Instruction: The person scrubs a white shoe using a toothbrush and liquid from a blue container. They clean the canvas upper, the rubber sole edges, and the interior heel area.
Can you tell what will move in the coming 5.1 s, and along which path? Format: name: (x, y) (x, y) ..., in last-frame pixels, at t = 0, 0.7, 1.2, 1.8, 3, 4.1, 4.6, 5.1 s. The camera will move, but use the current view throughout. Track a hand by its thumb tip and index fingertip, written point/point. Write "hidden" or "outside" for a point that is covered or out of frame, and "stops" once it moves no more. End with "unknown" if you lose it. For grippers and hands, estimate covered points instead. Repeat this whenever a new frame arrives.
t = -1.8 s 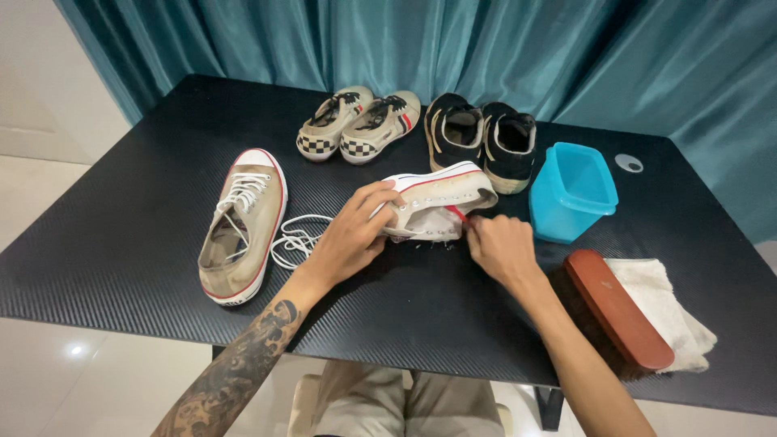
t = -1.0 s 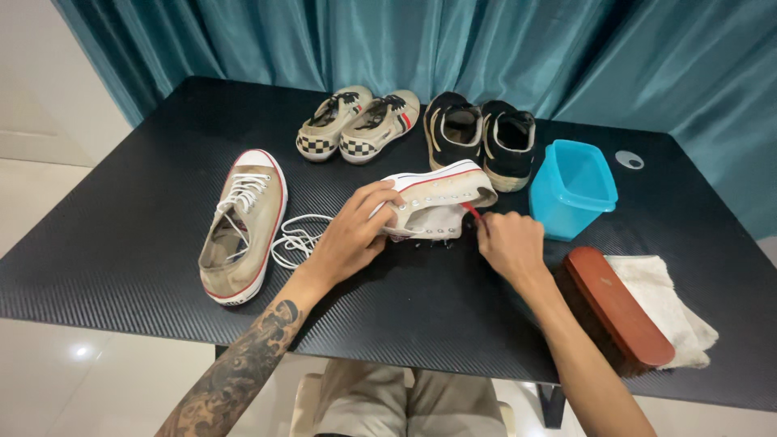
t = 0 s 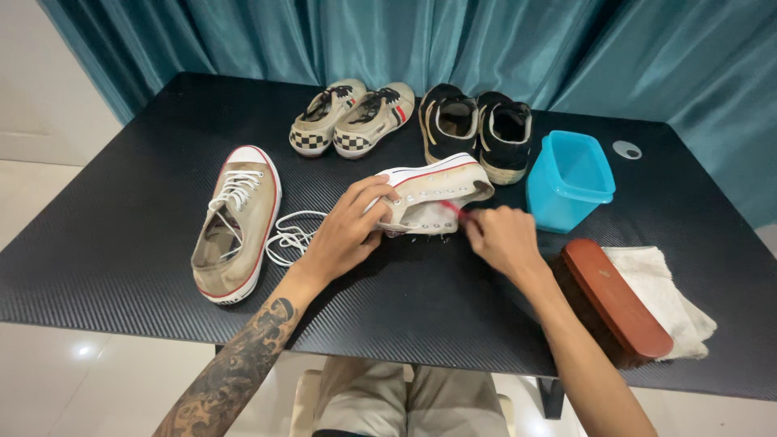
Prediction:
red toothbrush: (460, 212) (428, 224) (428, 226) (423, 224) (473, 210) (465, 225) (464, 220) (449, 222)
left hand: (380, 229)/(385, 221) (381, 228)/(384, 220) (380, 229)/(384, 221) (380, 228)/(384, 221) (381, 229)/(386, 221) (380, 229)/(381, 218) (377, 228)/(376, 213) (375, 225)/(372, 206)
right hand: (468, 228)/(471, 224) (441, 236)/(444, 233) (439, 237)/(445, 235) (435, 235)/(439, 233) (480, 225)/(489, 225) (473, 247)/(482, 246) (474, 241)/(481, 243) (459, 240)/(468, 242)

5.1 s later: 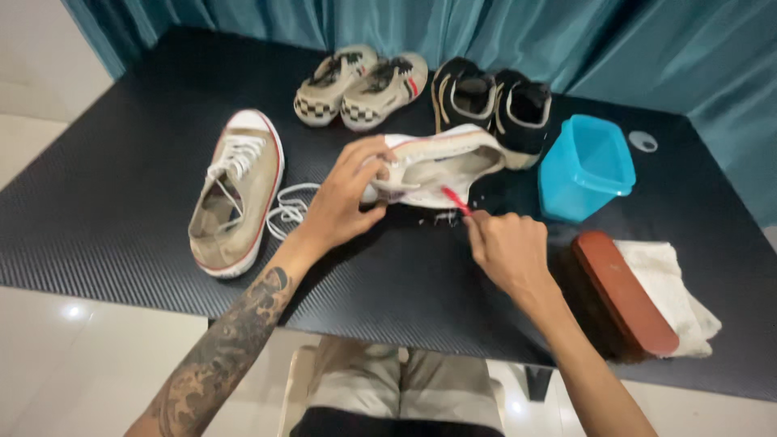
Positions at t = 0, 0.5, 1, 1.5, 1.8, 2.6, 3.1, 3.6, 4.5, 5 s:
red toothbrush: (460, 204) (433, 206) (465, 198) (488, 194) (485, 194) (495, 179) (503, 174) (492, 182) (466, 200) (448, 196)
right hand: (469, 224)/(478, 226) (445, 223)/(447, 226) (471, 219)/(475, 218) (497, 213)/(500, 211) (493, 214)/(498, 208) (506, 196)/(513, 197) (516, 196)/(528, 201) (504, 199)/(513, 202) (476, 221)/(479, 219) (461, 215)/(464, 211)

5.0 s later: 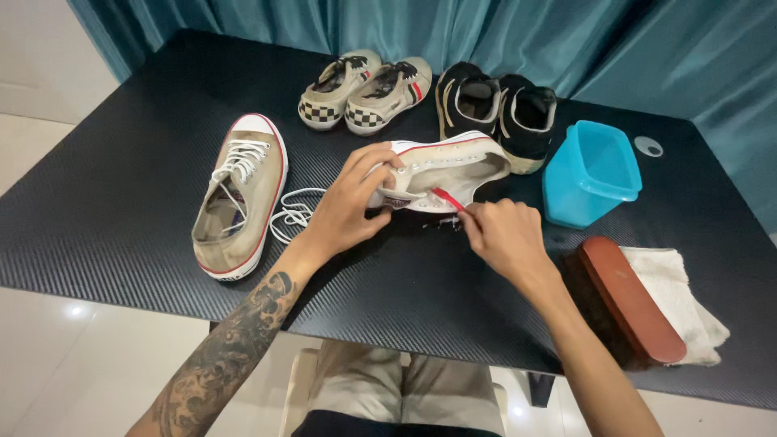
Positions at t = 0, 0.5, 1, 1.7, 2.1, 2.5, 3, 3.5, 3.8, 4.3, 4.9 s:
red toothbrush: (452, 202) (445, 206) (449, 209) (480, 204) (463, 217) (487, 200) (475, 204) (469, 204) (477, 198) (478, 201) (603, 160)
right hand: (465, 220)/(468, 217) (455, 225)/(458, 221) (462, 229)/(464, 226) (489, 223)/(492, 222) (476, 235)/(476, 233) (496, 220)/(501, 217) (485, 224)/(488, 220) (482, 218)/(484, 217) (490, 212)/(494, 216) (486, 214)/(490, 214) (629, 178)/(629, 191)

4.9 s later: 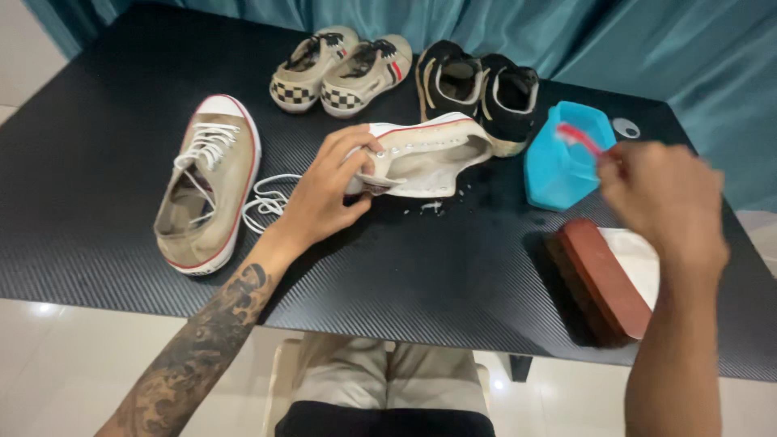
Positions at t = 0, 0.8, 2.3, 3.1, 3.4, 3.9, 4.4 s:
red toothbrush: (586, 143) hidden (477, 190) (490, 168) (477, 174) stops
right hand: (612, 161)/(611, 174) (595, 164)/(596, 163) (493, 206)/(496, 207) (496, 181)/(509, 186) (485, 190)/(494, 195) (479, 193)/(484, 198) (486, 190)/(489, 190)

